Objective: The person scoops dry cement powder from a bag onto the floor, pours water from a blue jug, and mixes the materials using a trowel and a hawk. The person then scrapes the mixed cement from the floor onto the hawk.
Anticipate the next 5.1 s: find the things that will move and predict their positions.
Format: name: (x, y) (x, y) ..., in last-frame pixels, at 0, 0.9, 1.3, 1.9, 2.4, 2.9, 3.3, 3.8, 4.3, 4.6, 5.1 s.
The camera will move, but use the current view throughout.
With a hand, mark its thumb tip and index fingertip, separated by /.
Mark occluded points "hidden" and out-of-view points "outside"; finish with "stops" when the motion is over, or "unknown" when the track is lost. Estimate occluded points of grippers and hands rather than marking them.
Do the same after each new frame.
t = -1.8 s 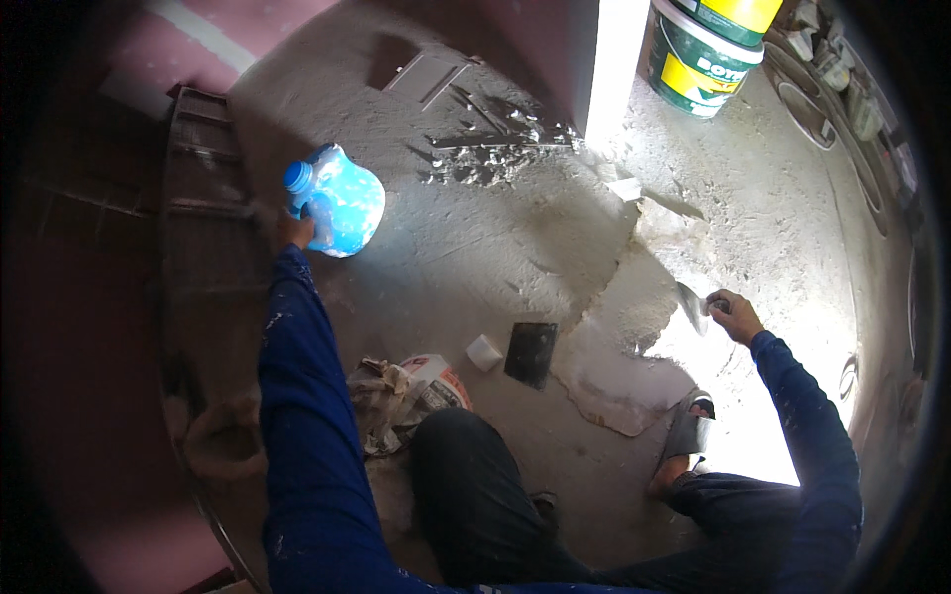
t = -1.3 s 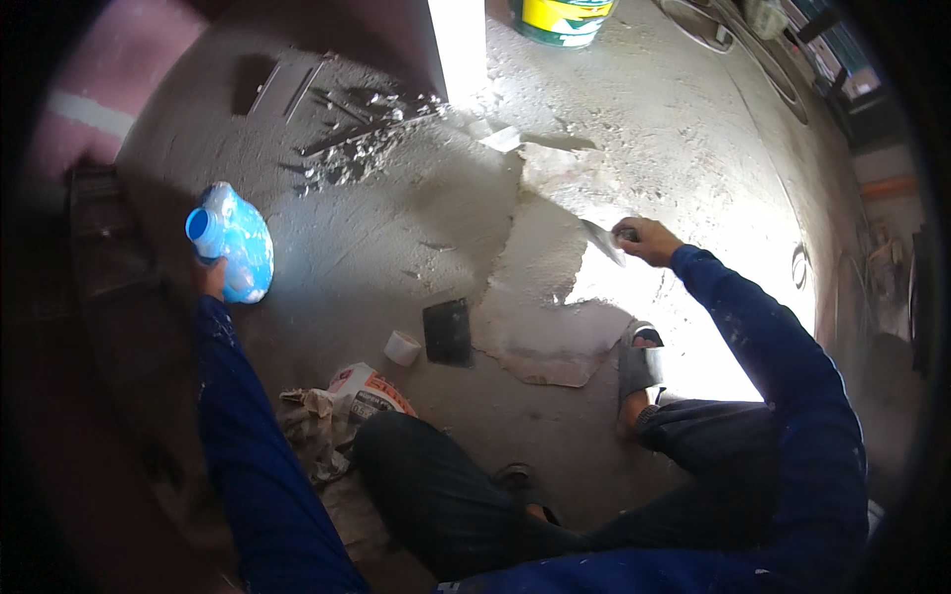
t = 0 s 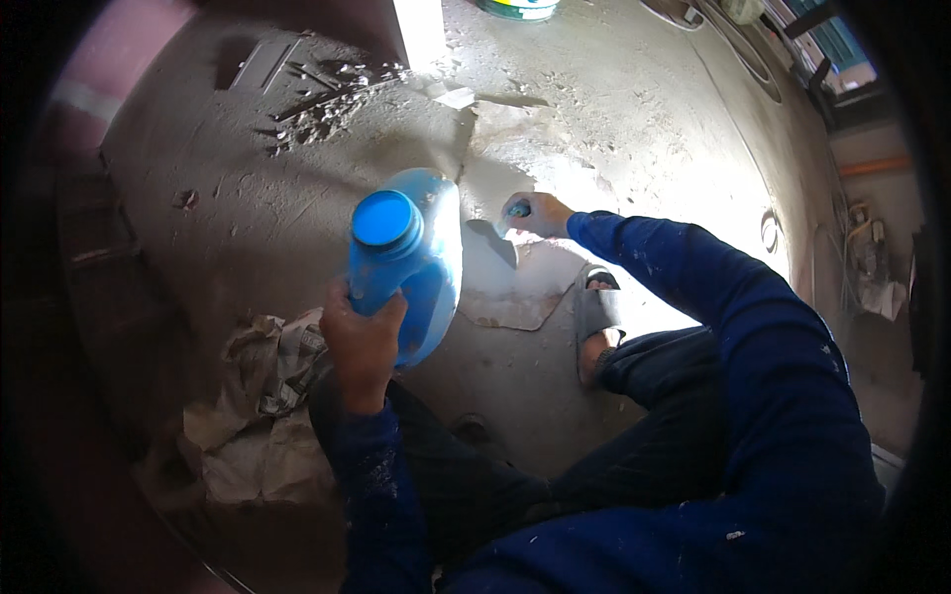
blue plastic jug: (407, 267) (420, 274) (430, 274) (440, 276) (451, 276) (463, 288) (460, 279) (477, 270) (485, 283) (486, 289) (483, 292)
metal trowel: (510, 226) (539, 157) (530, 201) (537, 198) (541, 223) (572, 186) (537, 197) (541, 202) (543, 218) (530, 193) (541, 189)
left hand: (396, 292)/(376, 280) (416, 284)/(395, 277) (428, 289)/(406, 281) (440, 291)/(416, 279) (452, 287)/(424, 277) (469, 297)/(428, 281) (456, 289)/(414, 260) (474, 253)/(455, 216) (502, 256)/(480, 228) stops
right hand: (507, 223)/(506, 215) (550, 163)/(538, 151) (554, 196)/(537, 187) (565, 195)/(547, 190) (558, 223)/(547, 215) (577, 182)/(575, 173) (550, 207)/(545, 195) (567, 205)/(542, 202) (565, 216)/(545, 215) (539, 203)/(532, 191) (548, 198)/(542, 184)

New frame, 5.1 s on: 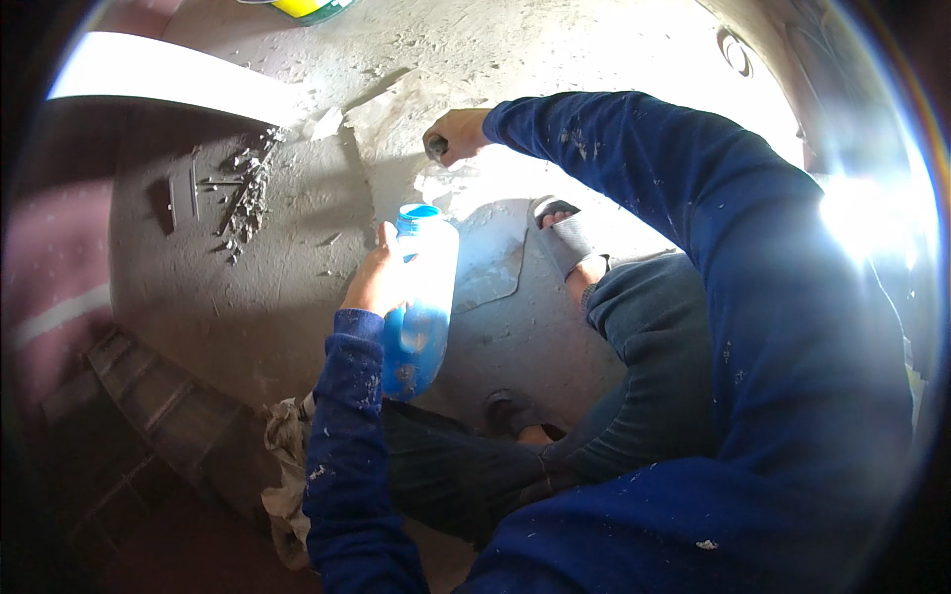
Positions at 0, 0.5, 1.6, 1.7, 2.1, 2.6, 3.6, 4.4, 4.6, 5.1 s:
blue plastic jug: (421, 301) (420, 297) (421, 289) (420, 291) (422, 298) (422, 295) (362, 304) (359, 315) (358, 326) (349, 315)
metal trowel: (434, 163) (433, 184) (442, 165) (441, 166) (439, 180) (442, 177) (434, 192) (442, 194) (447, 182) (436, 163)
left hand: (422, 259)/(395, 241) (420, 252)/(394, 224) (415, 238)/(389, 212) (411, 236)/(384, 216) (391, 216)/(398, 246) (408, 225)/(400, 234) (363, 323)/(320, 310) (361, 324)/(325, 315) (363, 324)/(327, 314) (330, 314)/(309, 303)
right hand: (444, 168)/(435, 157) (448, 195)/(438, 186) (444, 168)/(442, 155) (442, 169)/(439, 156) (437, 176)/(435, 164) (437, 176)/(436, 165) (434, 177)/(431, 168) (452, 179)/(449, 163) (445, 180)/(444, 163) (430, 155)/(427, 135)

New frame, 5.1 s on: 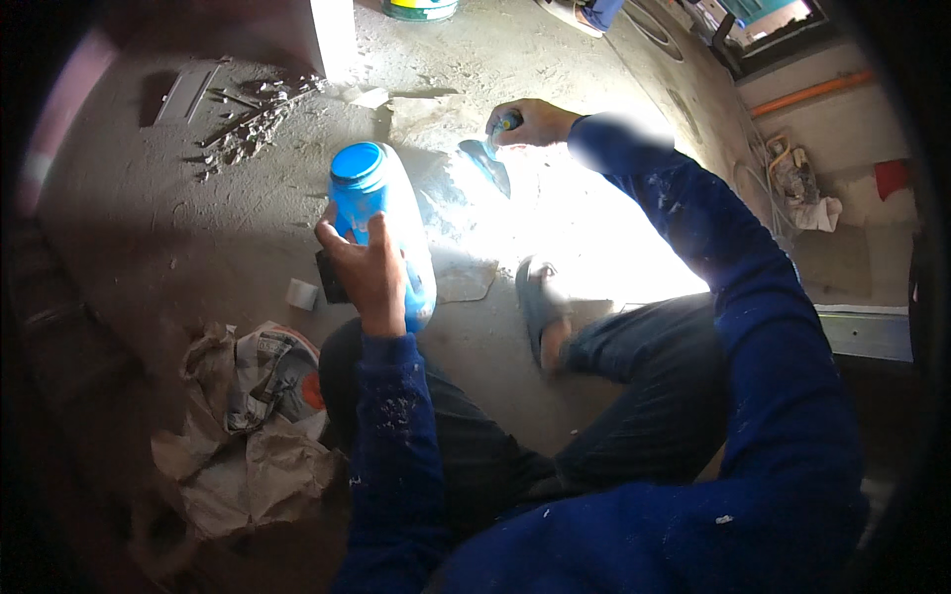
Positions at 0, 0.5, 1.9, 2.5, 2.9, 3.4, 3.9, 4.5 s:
blue plastic jug: (386, 230) (365, 240) (346, 82) (344, 153) (349, 152) (368, 159) (369, 185) (380, 205)
metal trowel: (490, 154) (505, 163) (476, 180) (466, 160) (435, 174) (463, 164) (465, 193) (448, 199)
left hand: (378, 216)/(340, 207) (341, 236)/(305, 228) (351, 11)/(333, 49) (365, 107)/(336, 113) (359, 141)/(319, 120) (381, 141)/(348, 115) (390, 172)/(380, 139) (408, 189)/(399, 156)
right hand: (495, 145)/(491, 133) (511, 172)/(507, 162) (482, 184)/(479, 172) (478, 161)/(460, 158) (446, 176)/(431, 177) (482, 174)/(472, 166) (476, 190)/(473, 182) (454, 198)/(453, 190)

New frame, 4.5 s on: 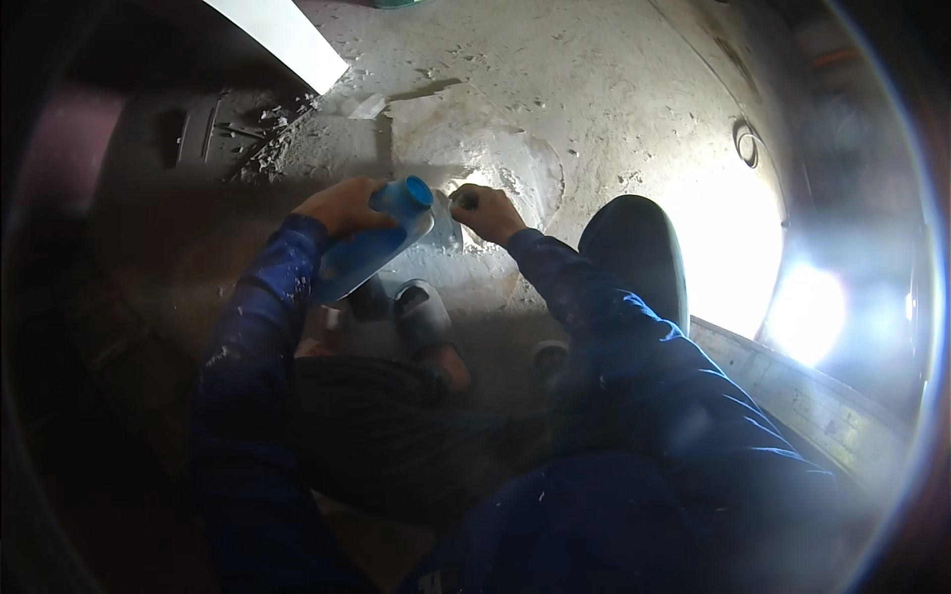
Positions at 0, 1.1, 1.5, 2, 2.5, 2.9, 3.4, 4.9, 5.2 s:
blue plastic jug: (371, 244) (382, 237) (384, 239) (389, 236) (388, 232) (391, 237) (382, 243) stops
metal trowel: (452, 212) (458, 208) (463, 212) (473, 203) (474, 195) (467, 198) (453, 194) (451, 194) (446, 203)
left hand: (393, 226)/(387, 183) (405, 220)/(394, 192) (411, 224)/(395, 203) (417, 220)/(397, 201) (420, 215)/(397, 199) (419, 217)/(399, 198) (408, 225)/(392, 208) stops
right hand: (456, 212)/(458, 199) (462, 210)/(464, 198) (470, 209)/(474, 198) (484, 198)/(485, 189) (486, 192)/(489, 183) (472, 191)/(476, 181) (457, 193)/(459, 182) (455, 204)/(454, 191) (447, 218)/(446, 204)

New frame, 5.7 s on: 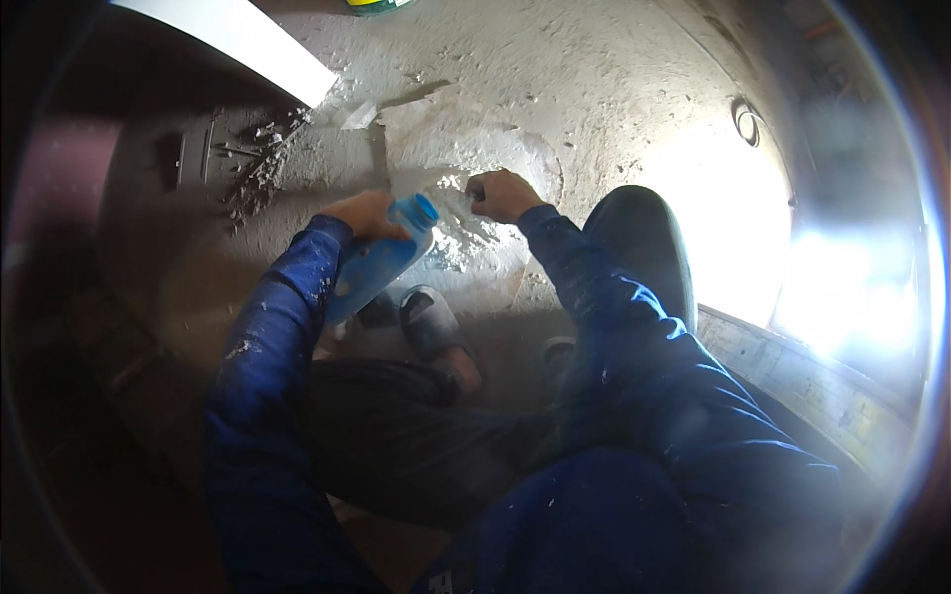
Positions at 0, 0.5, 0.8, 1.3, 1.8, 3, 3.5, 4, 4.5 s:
blue plastic jug: (380, 260) (385, 257) (387, 254) (393, 253) (398, 249) (233, 193) (225, 239) (234, 237) (234, 229)
metal trowel: (464, 200) (468, 221) (464, 197) (471, 196) (495, 174) (457, 192) (424, 239) (450, 207) (469, 164)
left hand: (403, 232)/(390, 208) (412, 234)/(396, 221) (412, 233)/(392, 218) (420, 234)/(398, 217) (425, 233)/(399, 219) (163, 156)/(177, 174) (124, 217)/(148, 208) (149, 220)/(166, 216) (154, 204)/(176, 204)
right hand: (474, 209)/(473, 194) (470, 218)/(469, 205) (477, 200)/(478, 190) (479, 194)/(480, 183) (491, 183)/(494, 173) (457, 184)/(462, 174) (427, 224)/(431, 215) (456, 198)/(460, 189) (471, 169)/(461, 160)

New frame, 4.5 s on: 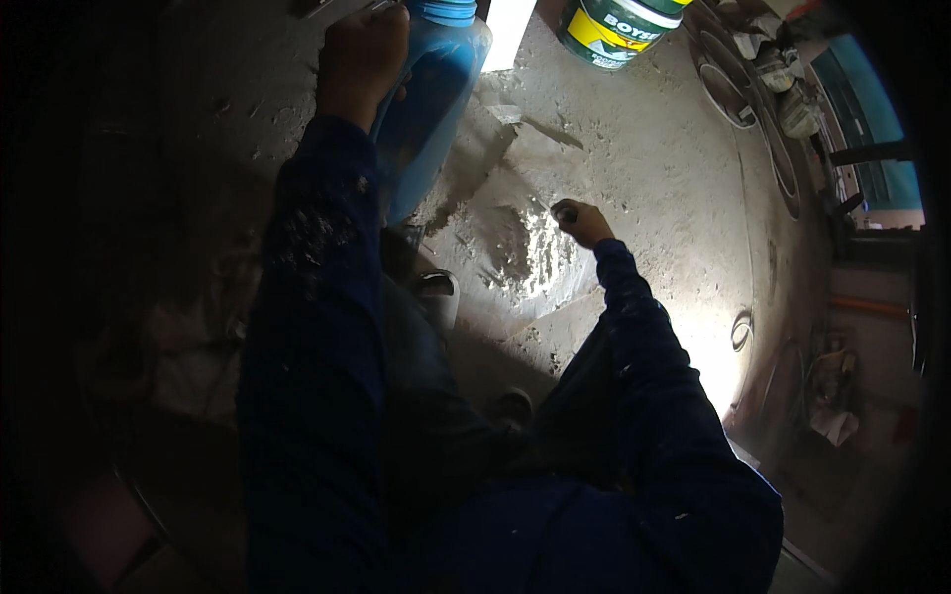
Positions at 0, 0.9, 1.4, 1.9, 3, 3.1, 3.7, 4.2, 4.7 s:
blue plastic jug: (429, 101) (423, 116) (429, 111) (440, 112) (456, 118) (458, 118) (457, 120) (454, 124) (470, 129)
metal trowel: (559, 217) (532, 219) (544, 224) (565, 230) (538, 260) (522, 284) (545, 236) (517, 272) (542, 232)
left hand: (407, 7)/(402, 28) (409, 15)/(401, 35) (415, 18)/(410, 45) (429, 16)/(421, 39) (456, 15)/(440, 28) (462, 14)/(447, 27) (457, 30)/(447, 45) (455, 31)/(443, 52) (486, 43)/(466, 58)
right hand: (559, 221)/(555, 209) (546, 228)/(531, 217) (561, 232)/(547, 222) (571, 246)/(569, 230) (548, 267)/(547, 258) (534, 288)/(528, 278) (555, 250)/(550, 240) (524, 276)/(519, 270) (546, 245)/(541, 230)

